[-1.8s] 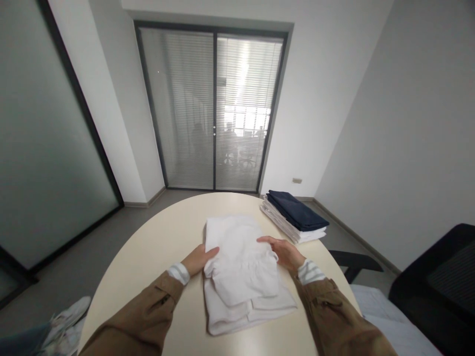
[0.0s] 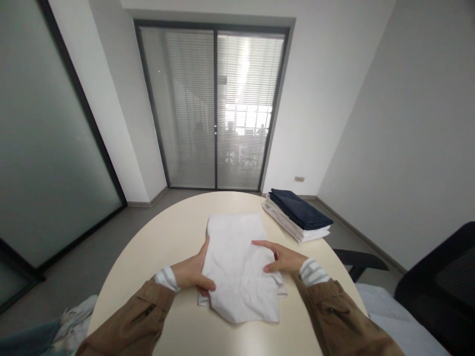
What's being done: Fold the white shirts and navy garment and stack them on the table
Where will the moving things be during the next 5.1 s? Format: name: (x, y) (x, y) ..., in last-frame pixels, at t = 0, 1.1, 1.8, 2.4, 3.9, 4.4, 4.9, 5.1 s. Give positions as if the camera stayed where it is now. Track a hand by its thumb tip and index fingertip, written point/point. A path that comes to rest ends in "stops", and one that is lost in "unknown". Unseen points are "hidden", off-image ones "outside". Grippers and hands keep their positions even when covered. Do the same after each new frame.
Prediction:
white shirt: (240, 265) (238, 240) (239, 236) (237, 236) (236, 256) (242, 273) (242, 279) (243, 278)
left hand: (213, 285)/(207, 235) (221, 252)/(221, 244) (220, 243)/(218, 235) (217, 256)/(219, 254) (228, 269)/(220, 272) (233, 275)/(238, 257) (212, 227)/(212, 220) (213, 227)/(215, 224)
right hand: (267, 272)/(253, 243) (261, 249)/(255, 237) (260, 245)/(257, 233) (264, 259)/(254, 247) (251, 274)/(244, 265) (263, 238)/(257, 233) (261, 234)/(259, 228) (262, 234)/(261, 228)

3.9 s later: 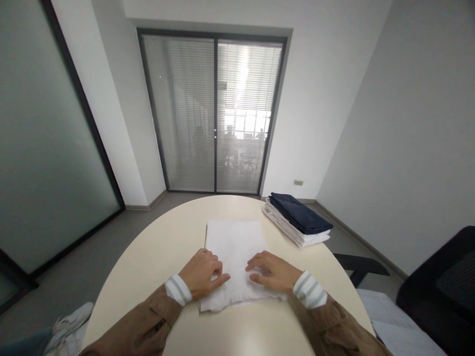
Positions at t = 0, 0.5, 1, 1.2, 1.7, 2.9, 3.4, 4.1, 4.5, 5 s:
white shirt: (236, 261) (243, 279) (242, 285) (243, 284) (246, 285) (246, 293) (241, 292) (233, 270) (238, 261) (239, 272)
left hand: (229, 275)/(221, 278) (233, 281)/(238, 262) (212, 232)/(212, 225) (214, 231)/(215, 229) (216, 231)/(217, 229) (238, 268)/(240, 246) (237, 261)/(232, 240) (229, 249)/(228, 237) (232, 287)/(244, 262) (241, 307)/(253, 279)
right hand: (251, 280)/(245, 271) (264, 243)/(257, 238) (261, 238)/(259, 232) (262, 238)/(261, 233) (267, 232)/(261, 229) (247, 237)/(244, 229) (239, 249)/(246, 233) (230, 273)/(231, 245) (242, 250)/(240, 236) (241, 251)/(240, 236)

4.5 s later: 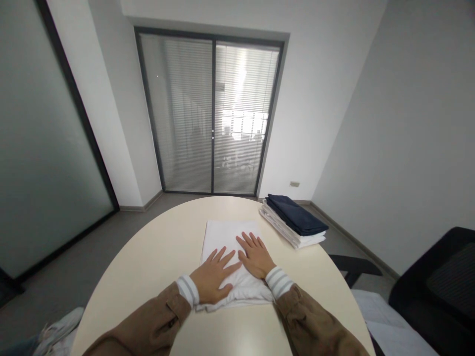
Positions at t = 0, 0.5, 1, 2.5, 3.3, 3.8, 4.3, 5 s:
white shirt: (235, 263) (236, 275) (237, 275) (242, 269) (238, 262) (240, 263) (241, 266) (245, 261)
left hand: (229, 290)/(241, 265) (238, 310)/(250, 281) (243, 306)/(253, 289) (218, 253)/(219, 236) (215, 246)/(214, 236) (214, 244)/(215, 235) (212, 245)/(206, 242) (225, 255)/(228, 242)
right hand: (239, 253)/(237, 238) (238, 254)/(237, 238) (242, 248)/(243, 234) (259, 244)/(257, 229) (261, 249)/(255, 235) (267, 242)/(263, 240) (262, 241)/(259, 235) (260, 244)/(257, 236)

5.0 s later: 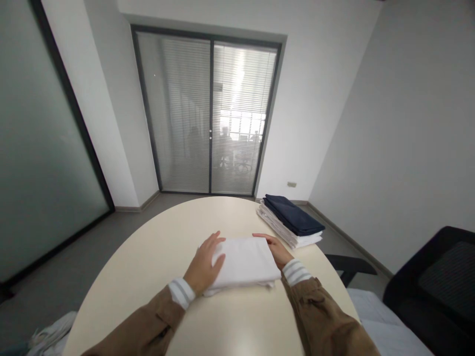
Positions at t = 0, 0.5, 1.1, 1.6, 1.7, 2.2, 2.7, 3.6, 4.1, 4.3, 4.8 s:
white shirt: (241, 262) (234, 266) (234, 265) (235, 258) (235, 257) (230, 253) (230, 253) (234, 250) (265, 210) (287, 192) (292, 209)
left hand: (221, 255)/(224, 242) (231, 274)/(230, 251) (229, 256)/(224, 243) (230, 248)/(223, 237) (229, 248)/(223, 236) (223, 241)/(220, 232) (212, 238)/(207, 227) (211, 228)/(209, 223) (215, 244)/(218, 234) stops
right hand: (257, 244)/(253, 236) (237, 243)/(234, 233) (234, 250)/(235, 239) (240, 240)/(244, 234) (237, 239)/(238, 231) (234, 240)/(237, 232) (249, 239)/(254, 231) (256, 244)/(253, 236) (284, 210)/(286, 205) (303, 199)/(308, 194) (307, 212)/(331, 214)

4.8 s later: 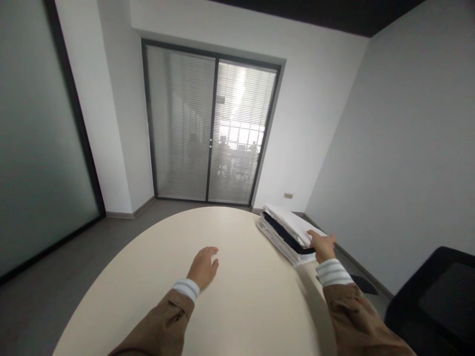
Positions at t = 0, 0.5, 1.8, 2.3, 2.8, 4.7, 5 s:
white shirt: (292, 223) (291, 226) (296, 229) (296, 229) (294, 225) (252, 268) (257, 275)
left hand: (215, 260)/(219, 252) (215, 260)/(219, 256) (225, 273)/(223, 256) (226, 273)/(223, 256) unknown
right hand: (308, 228)/(331, 231) (269, 227)/(276, 220) unknown

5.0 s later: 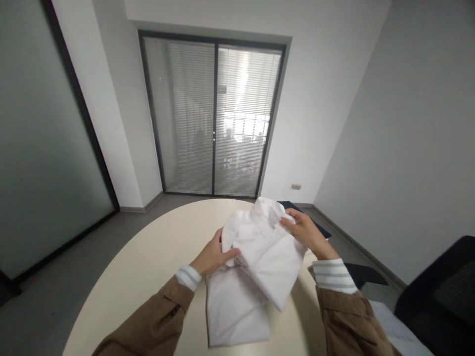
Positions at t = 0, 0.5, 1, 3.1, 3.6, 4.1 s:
white shirt: (254, 262) (245, 269) (221, 280) (228, 319) stops
navy button-up garment: (312, 223) (312, 223) (312, 223) (250, 245) (252, 284) (215, 222)
left hand: (240, 253)/(234, 228) (213, 221)/(216, 219) (212, 251)/(206, 226) (222, 231)/(225, 226) (247, 295)/(253, 249) (191, 215)/(181, 190)
right hand: (279, 220)/(281, 220) (294, 208)/(293, 202) (228, 287)/(222, 263) (290, 205)/(284, 209) (294, 205)/(288, 205) (261, 178)/(265, 176)

